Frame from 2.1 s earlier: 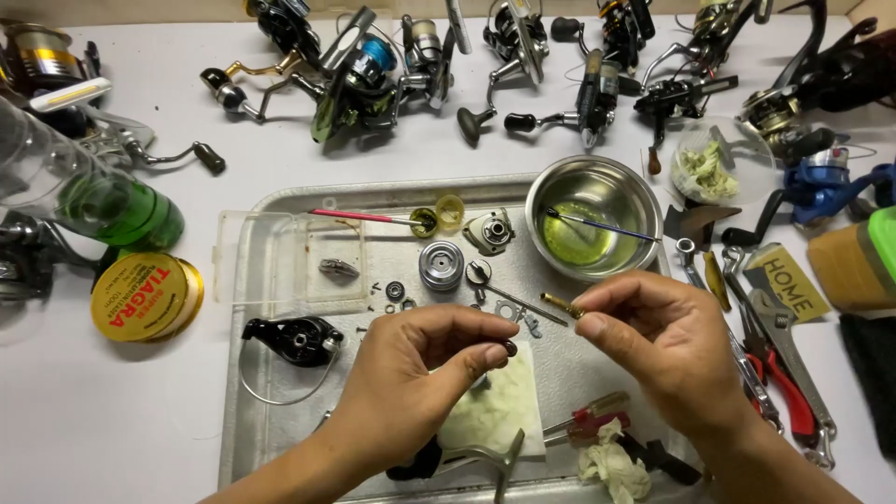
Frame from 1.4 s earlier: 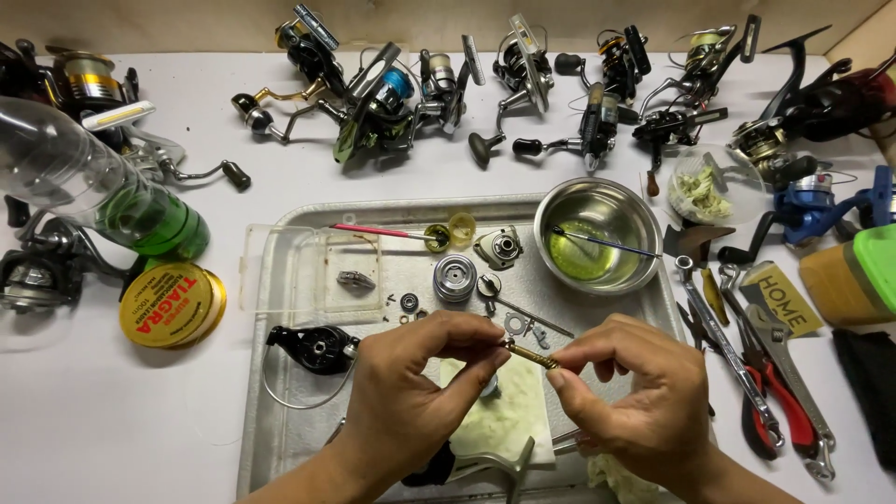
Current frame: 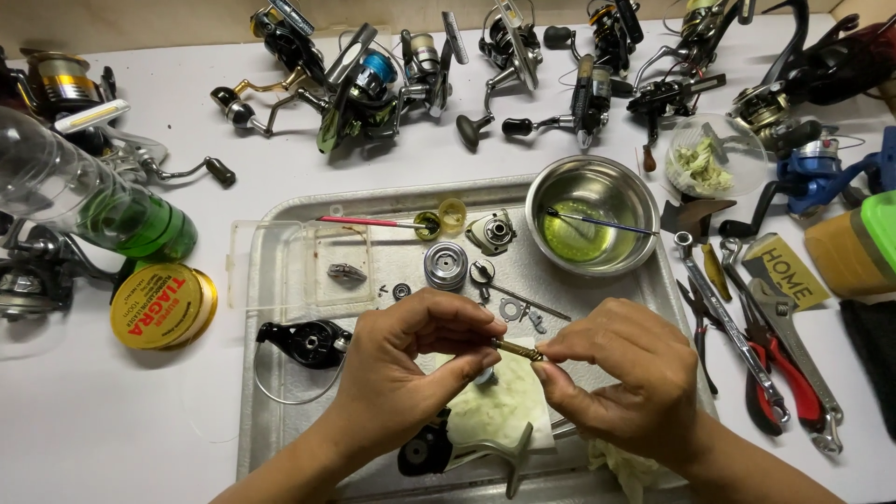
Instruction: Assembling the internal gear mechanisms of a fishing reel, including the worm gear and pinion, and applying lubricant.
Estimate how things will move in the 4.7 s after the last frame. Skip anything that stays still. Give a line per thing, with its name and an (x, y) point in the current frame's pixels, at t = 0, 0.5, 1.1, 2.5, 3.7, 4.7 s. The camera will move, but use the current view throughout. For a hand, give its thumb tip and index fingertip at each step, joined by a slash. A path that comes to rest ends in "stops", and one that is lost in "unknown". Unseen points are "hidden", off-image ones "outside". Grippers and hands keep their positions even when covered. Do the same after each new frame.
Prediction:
small metal bearing ring: (496, 342) (499, 350) (508, 356) (504, 356) (504, 358) (506, 345)
left hand: (499, 361)/(489, 324) (508, 368)/(493, 323) (510, 371)/(500, 325) (510, 369)/(490, 325) (514, 371)/(495, 333) (506, 357)/(508, 332)
right hand: (535, 359)/(546, 356) (534, 360)/(534, 350) (531, 365)/(527, 353) (531, 363)/(525, 355) (524, 367)/(526, 350) (545, 351)/(540, 342)

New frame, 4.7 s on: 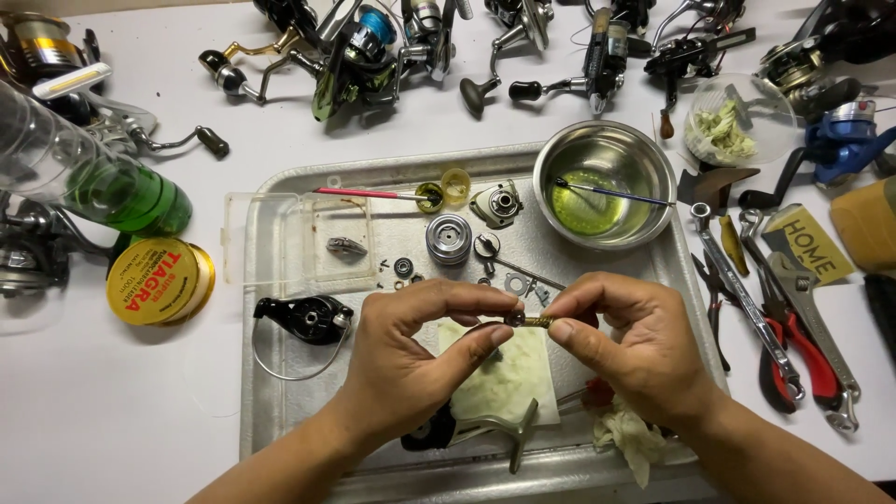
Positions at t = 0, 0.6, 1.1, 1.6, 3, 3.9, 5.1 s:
brass pinion gear shaft: (529, 322) (587, 260) (596, 266) (601, 264) (545, 336) (525, 351) (523, 344)
small metal bearing ring: (512, 321) (521, 335) hidden hidden (525, 332) (541, 351) (536, 344)
left hand: (512, 333)/(515, 307) (497, 339)/(501, 320) (501, 320)/(502, 335) (499, 303)/(498, 299) (525, 344)/(486, 296) (546, 364)/(499, 300) (536, 352)/(524, 338)
right hand: (553, 327)/(548, 317) (613, 274)/(615, 269) (626, 279)/(624, 277) (631, 276)/(632, 274) (567, 345)/(571, 334) (552, 352)/(545, 346) (546, 342)/(528, 347)

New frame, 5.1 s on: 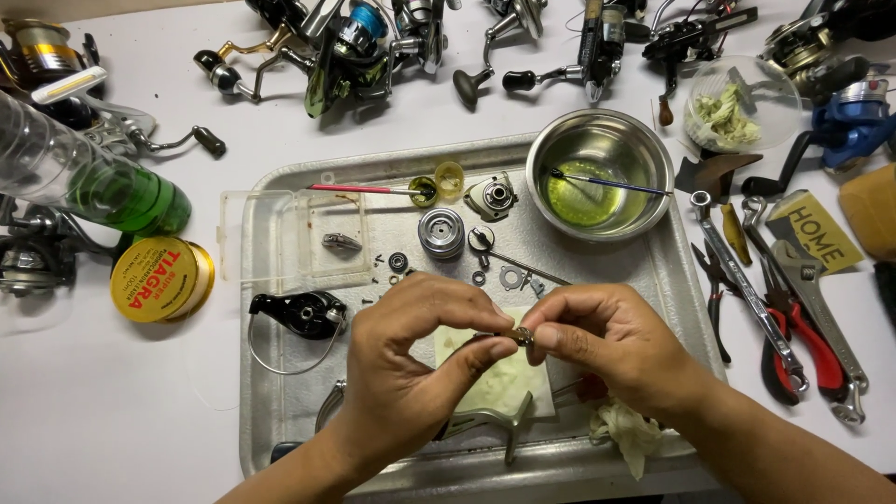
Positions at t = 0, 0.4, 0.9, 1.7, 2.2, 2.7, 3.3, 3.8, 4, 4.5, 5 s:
brass pinion gear shaft: (510, 336) (482, 318) (484, 326) (560, 300) (606, 284) (621, 321) (528, 386) (525, 391) (525, 395) stops
small metal bearing ring: (522, 336) (492, 319) (491, 325) (555, 305) (593, 293) (603, 325) (516, 389) hidden hidden hidden hidden
silver and black reel side cover: (491, 196) (491, 196) (491, 196) (491, 196) (493, 232) (496, 286) (520, 403) (522, 410) stops
left hand: (518, 343)/(506, 330) (489, 321)/(470, 314) (497, 333)/(491, 318) (562, 321)/(528, 318) (481, 191)/(505, 167) (475, 288)/(475, 247) (480, 386)/(497, 352) (483, 389)/(502, 354) stops
right hand: (535, 333)/(519, 339) (552, 305)/(539, 288) (536, 314)/(527, 298) (530, 336)/(540, 324) (601, 287)/(609, 281) (631, 329)/(623, 305) (534, 393)/(523, 366) (528, 399)/(517, 375) (529, 404)/(515, 378) stops

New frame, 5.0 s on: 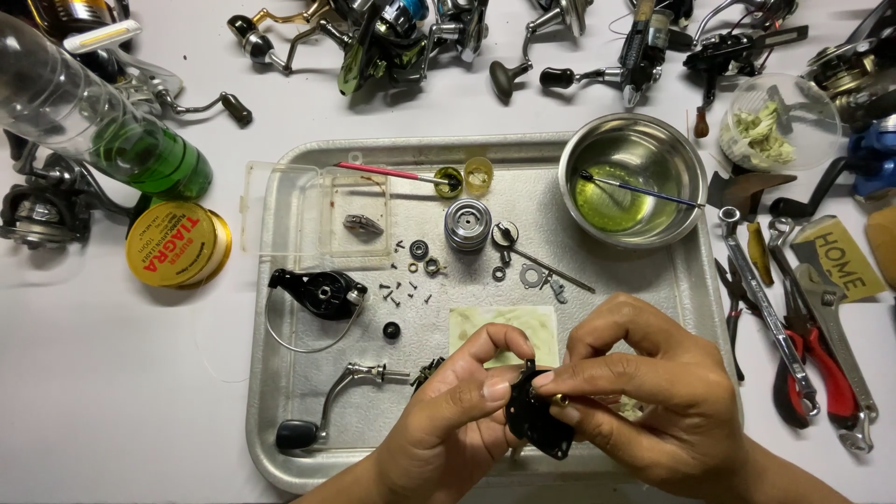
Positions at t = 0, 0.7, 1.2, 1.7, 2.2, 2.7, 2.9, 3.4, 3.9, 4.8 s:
brass pinion gear shaft: (554, 398) (563, 396) (693, 304) (689, 282) (610, 299) (571, 329) (572, 325) (544, 308) (485, 277) (501, 316)
small metal bearing ring: hidden (544, 395) (673, 311) (669, 290) (599, 307) (557, 338) (558, 334) (529, 320) (470, 285) (485, 320)
silver and black reel side cover: (538, 414) (539, 411) (517, 195) (521, 193) stops
small steel sleeve: (503, 258) (503, 258) (503, 258) (503, 258) (503, 258) (503, 258) (503, 258) (503, 258) (520, 273) (562, 312)
left hand: (505, 382)/(524, 355) (509, 386)/(524, 352) (515, 221)/(535, 138) (516, 201)/(559, 145) (552, 298)/(559, 289) (545, 354)/(552, 348) (549, 353)/(556, 353) (526, 335)/(522, 331) (465, 299)/(465, 289) (482, 334)/(475, 323)
right hand: (556, 405)/(539, 376) (578, 405)/(561, 376) (702, 312)/(707, 299) (704, 285)/(708, 274) (619, 309)/(611, 288) (585, 331)/(567, 314) (589, 329)/(570, 309) (578, 306)/(557, 263) (508, 256)/(512, 256) (563, 325)/(562, 301)

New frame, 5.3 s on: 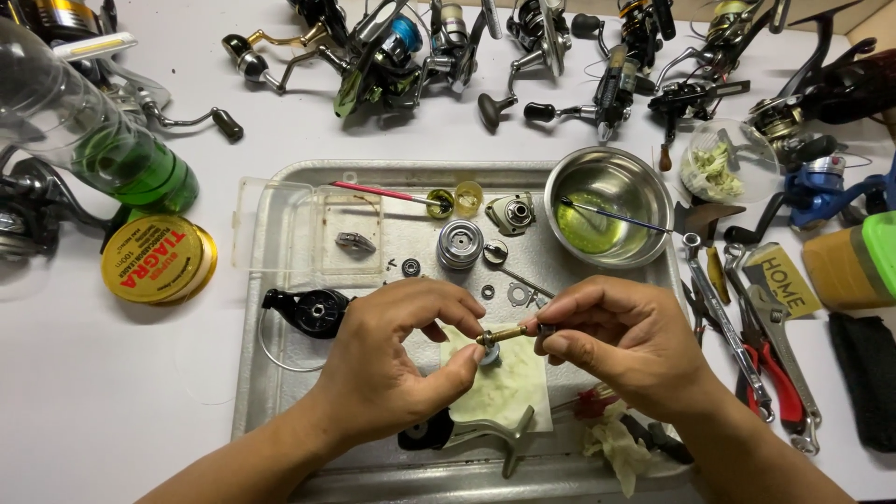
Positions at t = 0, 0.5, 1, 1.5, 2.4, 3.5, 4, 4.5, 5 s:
brass pinion gear shaft: (503, 335) (505, 344) (504, 347) (505, 348) (505, 351) (482, 304) (429, 286) (414, 280) (386, 277)
small metal bearing ring: (487, 337) (488, 347) (489, 348) (492, 350) (495, 353) (468, 311) (419, 297) (405, 293) (379, 294)
small steel sleeve: (547, 330) (533, 339) (532, 342) (532, 345) (507, 351) (474, 308) (424, 292) (409, 288) (383, 286)
left hand: (482, 352)/(477, 338) (480, 359)/(480, 344) (480, 360)/(478, 348) (483, 358)/(480, 350) (492, 358)/(486, 354) (461, 317)/(462, 310) (413, 308)/(403, 306) (399, 307)/(386, 307) (373, 310)/(363, 311)
right hand: (551, 346)/(544, 319) (537, 355)/(531, 332) (544, 356)/(535, 341) (527, 363)/(530, 351) (512, 366)/(522, 352) (614, 269)/(606, 265) (617, 254)/(607, 250) (614, 271)/(600, 273) (542, 226)/(542, 222)

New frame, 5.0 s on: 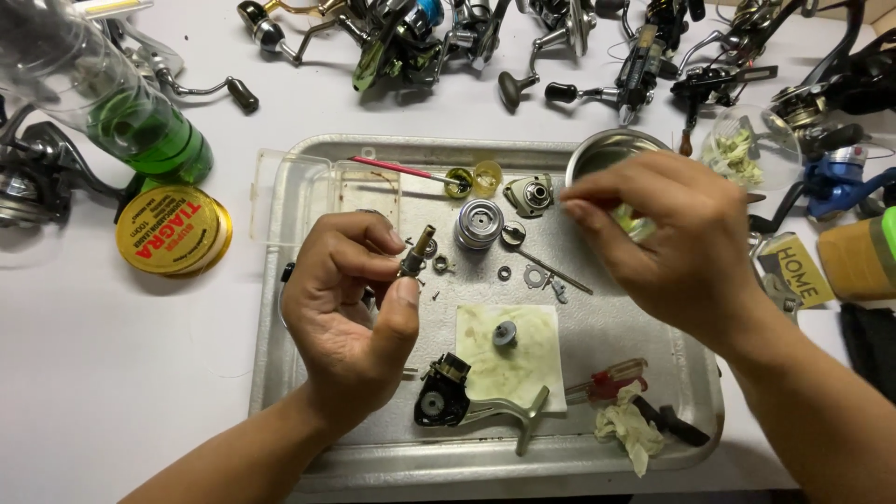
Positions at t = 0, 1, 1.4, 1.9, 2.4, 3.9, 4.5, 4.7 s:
brass pinion gear shaft: (417, 251) (486, 321) (493, 327) (496, 327) (500, 322) (530, 337) stops
small metal bearing ring: (410, 267) (472, 330) (478, 335) (482, 335) (486, 330) (514, 340) (517, 339) (521, 341)
small steel sleeve: (413, 260) (479, 325) (486, 331) (489, 332) (493, 325) (523, 338) (526, 338) (531, 341)
red-handled paintbrush: (407, 169) (399, 138) (467, 93) (467, 143) (506, 131) (638, 366) (626, 350) (646, 344)
left hand: (403, 284)/(393, 285) (464, 344)/(443, 337) (472, 349)/(446, 344) (474, 350)/(451, 342) (480, 343)/(458, 335) (510, 343)/(502, 333) (514, 338)/(507, 332) (518, 338)/(510, 335)
right hand: (570, 205)/(570, 202) (419, 150)/(420, 144) (458, 123)/(462, 110) (464, 163)/(468, 158) (487, 149)/(501, 142) (593, 358)/(619, 347) (582, 344)/(611, 338) (600, 342)/(635, 328)

